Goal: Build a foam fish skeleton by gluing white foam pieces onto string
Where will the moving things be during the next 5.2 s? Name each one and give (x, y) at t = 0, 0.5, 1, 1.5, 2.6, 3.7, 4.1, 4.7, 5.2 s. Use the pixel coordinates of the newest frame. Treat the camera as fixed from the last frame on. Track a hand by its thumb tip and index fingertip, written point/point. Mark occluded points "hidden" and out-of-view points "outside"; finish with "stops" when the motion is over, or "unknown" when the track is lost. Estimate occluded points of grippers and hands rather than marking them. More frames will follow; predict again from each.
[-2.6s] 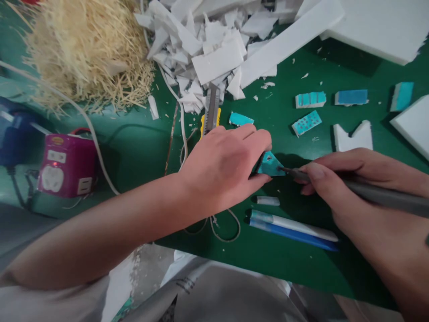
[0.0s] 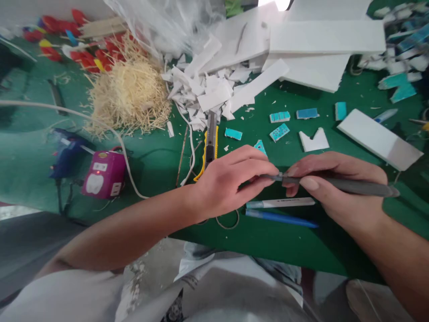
gray pen: (339, 184) (349, 185) (301, 148) (285, 174) hidden (290, 179) stops
translucent gray pen cap: (276, 177) (286, 184) (253, 154) (267, 176) hidden hidden hidden hidden hidden
white marker with teal end: (287, 203) (287, 203) (287, 203) (271, 202) (286, 187) (288, 192) (286, 184) (312, 158) (345, 148)
translucent teal marker cap: (255, 205) (255, 205) (255, 205) (257, 205) (258, 188) (265, 185) (268, 184) (262, 173) (271, 199)
left hand: (269, 178)/(275, 178) (282, 191)/(281, 188) (258, 159)/(259, 157) (265, 177)/(268, 174) (282, 194)/(277, 190) (283, 199)/(279, 198) (282, 190)/(274, 184) (271, 176)/(264, 175) (282, 201)/(266, 196)
right hand: (290, 177)/(292, 177) (299, 191)/(300, 182) (271, 204)/(281, 199) (278, 203)/(278, 207) (282, 186)/(274, 183) (275, 187)/(300, 204) (277, 185)/(291, 192) (300, 168)/(289, 158) (345, 149)/(325, 124)

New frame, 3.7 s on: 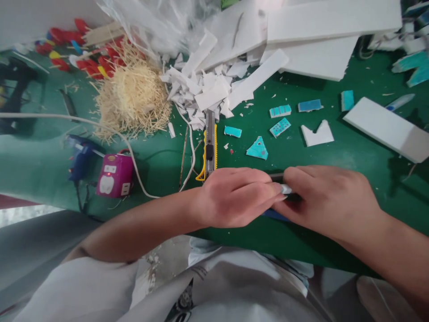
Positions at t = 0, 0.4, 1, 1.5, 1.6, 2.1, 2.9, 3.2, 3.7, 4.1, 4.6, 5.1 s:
gray pen: (277, 176) (277, 176) (277, 176) (277, 176) (277, 176) (287, 198) stops
white marker with teal end: (286, 190) (284, 179) (312, 154) (349, 142) (355, 142) (335, 143) (303, 173) (307, 168) (349, 165) (353, 154) (348, 154) (340, 156)
translucent teal marker cap: (264, 182) (266, 182) (259, 171) (270, 196) (272, 200) stops
teal triangular foam piece: (257, 149) (257, 149) (257, 149) (257, 149) (257, 149) (257, 149) (259, 148) (261, 128) stops
white V-notched foam piece: (317, 135) (317, 135) (317, 135) (317, 135) (317, 135) (316, 134) (275, 172) (275, 172) (274, 165) (271, 158) (260, 158) (261, 162)
left hand: (280, 197)/(276, 196) (280, 188)/(272, 182) (268, 174)/(261, 173) (281, 198)/(266, 193) (272, 183)/(268, 176) (262, 190)/(265, 190) (267, 176)/(251, 168) (261, 171)/(259, 145) (266, 172)/(260, 155) (264, 166)/(256, 156) (254, 152)/(247, 153) (253, 169)/(254, 152)
right hand: (272, 184)/(300, 201) (275, 182)/(291, 189) (299, 164)/(289, 154) (349, 143)/(326, 117) (324, 139)/(325, 127) (305, 146)/(324, 128) (285, 178)/(276, 166) (287, 175)/(280, 160) (309, 157)/(294, 141) (308, 144)/(303, 141) (308, 142)/(299, 141) (302, 146)/(297, 149)

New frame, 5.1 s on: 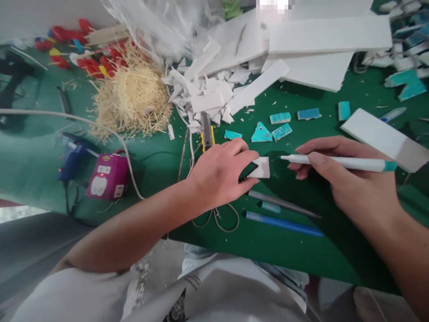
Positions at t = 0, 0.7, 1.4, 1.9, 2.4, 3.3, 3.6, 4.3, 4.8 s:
white marker with teal end: (342, 163) (322, 164) (319, 167) (321, 169) (319, 167) (323, 174) stops
right hand: (303, 152)/(298, 155) (288, 154)/(285, 157) (285, 158)/(284, 163) (285, 157)/(283, 165) (286, 156)/(283, 161) (287, 162)/(282, 173) (287, 164)/(284, 175) (286, 158)/(281, 166) (286, 159)/(281, 169)

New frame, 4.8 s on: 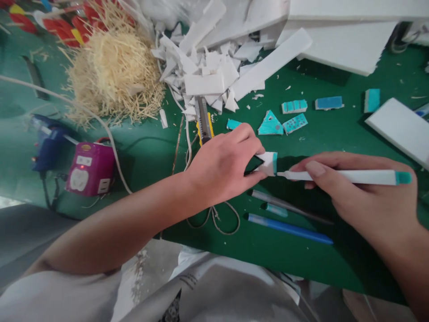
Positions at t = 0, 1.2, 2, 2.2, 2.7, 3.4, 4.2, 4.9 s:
white marker with teal end: (346, 176) (340, 172) (339, 169) (342, 173) (344, 172) (338, 168) (345, 178) (336, 170)
right hand: (301, 157)/(293, 169) (296, 161)/(290, 165) (298, 157)/(291, 160) (300, 156)/(291, 165) (296, 155)/(289, 165) (297, 156)/(291, 156) (298, 163)/(290, 174) (304, 157)/(294, 162)

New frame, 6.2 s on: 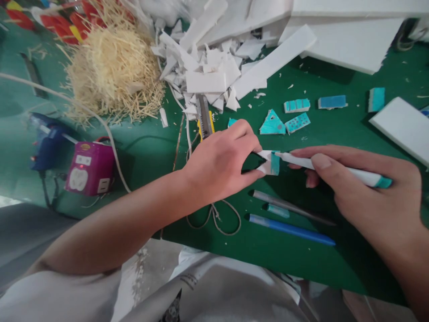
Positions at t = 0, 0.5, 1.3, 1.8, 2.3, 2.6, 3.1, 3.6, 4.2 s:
white marker with teal end: (337, 169) (342, 179) (349, 182) (338, 166) (340, 175) (341, 175) (342, 179) (346, 167) (339, 173)
right hand: (305, 158)/(293, 159) (309, 162)/(299, 172) (310, 161)/(302, 178) (307, 154)/(296, 155) (305, 156)/(295, 164) (306, 156)/(294, 165) (306, 159)/(295, 173) (316, 148)/(302, 158) (309, 154)/(298, 162)

